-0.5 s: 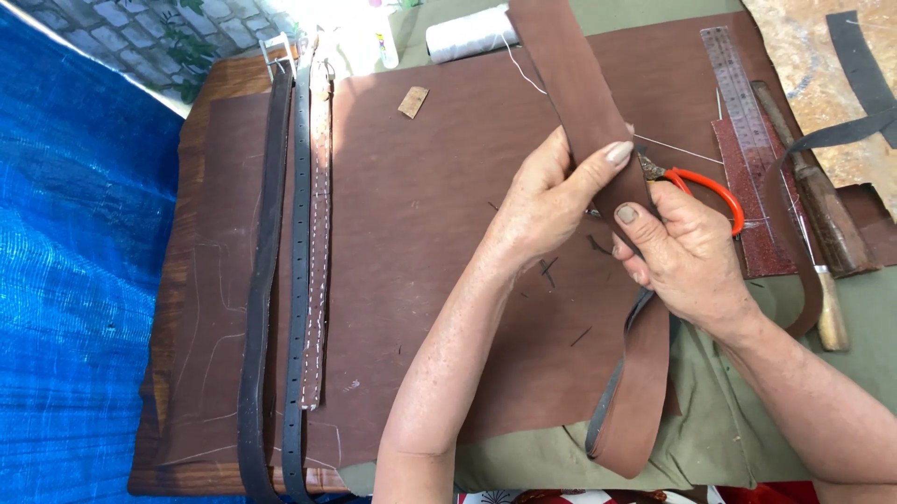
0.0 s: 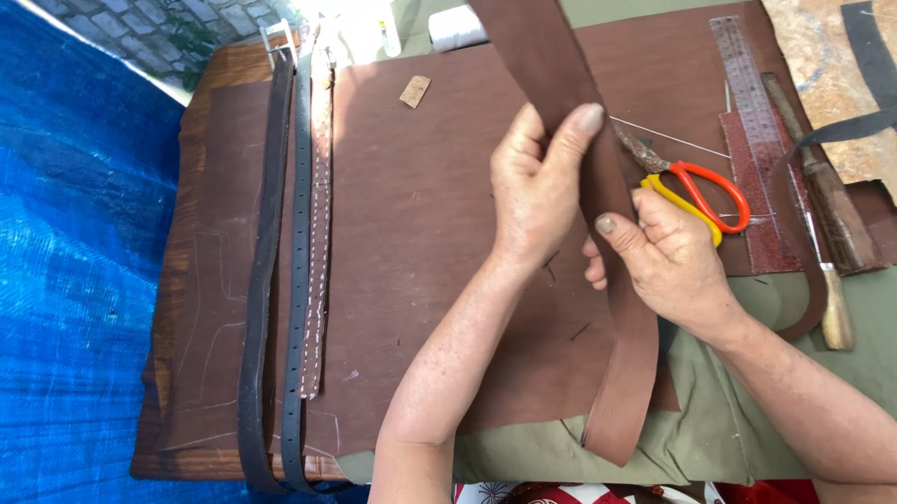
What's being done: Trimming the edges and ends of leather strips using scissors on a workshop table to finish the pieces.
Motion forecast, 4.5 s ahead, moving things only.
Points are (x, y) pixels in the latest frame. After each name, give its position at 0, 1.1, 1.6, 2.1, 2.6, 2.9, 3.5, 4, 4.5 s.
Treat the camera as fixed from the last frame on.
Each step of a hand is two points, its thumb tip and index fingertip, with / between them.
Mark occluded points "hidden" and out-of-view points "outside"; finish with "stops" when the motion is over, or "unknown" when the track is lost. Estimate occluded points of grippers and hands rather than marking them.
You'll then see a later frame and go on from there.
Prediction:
wide brown leather strip with dark underside: (611, 217) (567, 235) (571, 238) (592, 201) (525, 182) (510, 186) (513, 156) (552, 164) (560, 135)
left hand: (588, 110)/(585, 112) (472, 73)/(476, 87) (473, 73)/(458, 122) (461, 71)/(464, 93) (270, 83)/(269, 71) (236, 96)/(233, 76) (350, 72)/(344, 64) (456, 119)/(444, 132) (588, 179)/(573, 200)
right hand: (603, 213)/(599, 233) (569, 258)/(559, 256) (560, 255)/(558, 257) (600, 227)/(622, 229) (710, 274)/(681, 256) (708, 262)/(683, 228) (641, 216)/(633, 198) (636, 212)/(631, 207) (627, 203)/(609, 181)

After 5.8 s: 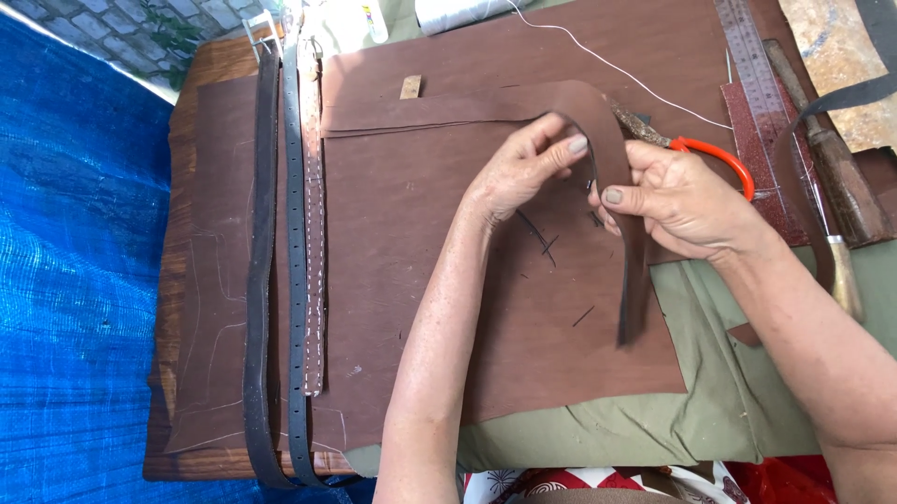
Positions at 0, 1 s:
wide brown leather strip with dark underside: (547, 98) (535, 118)
left hand: (585, 142)/(595, 132) (604, 170)/(585, 180)
right hand: (603, 197)/(590, 172) (647, 142)/(660, 119)

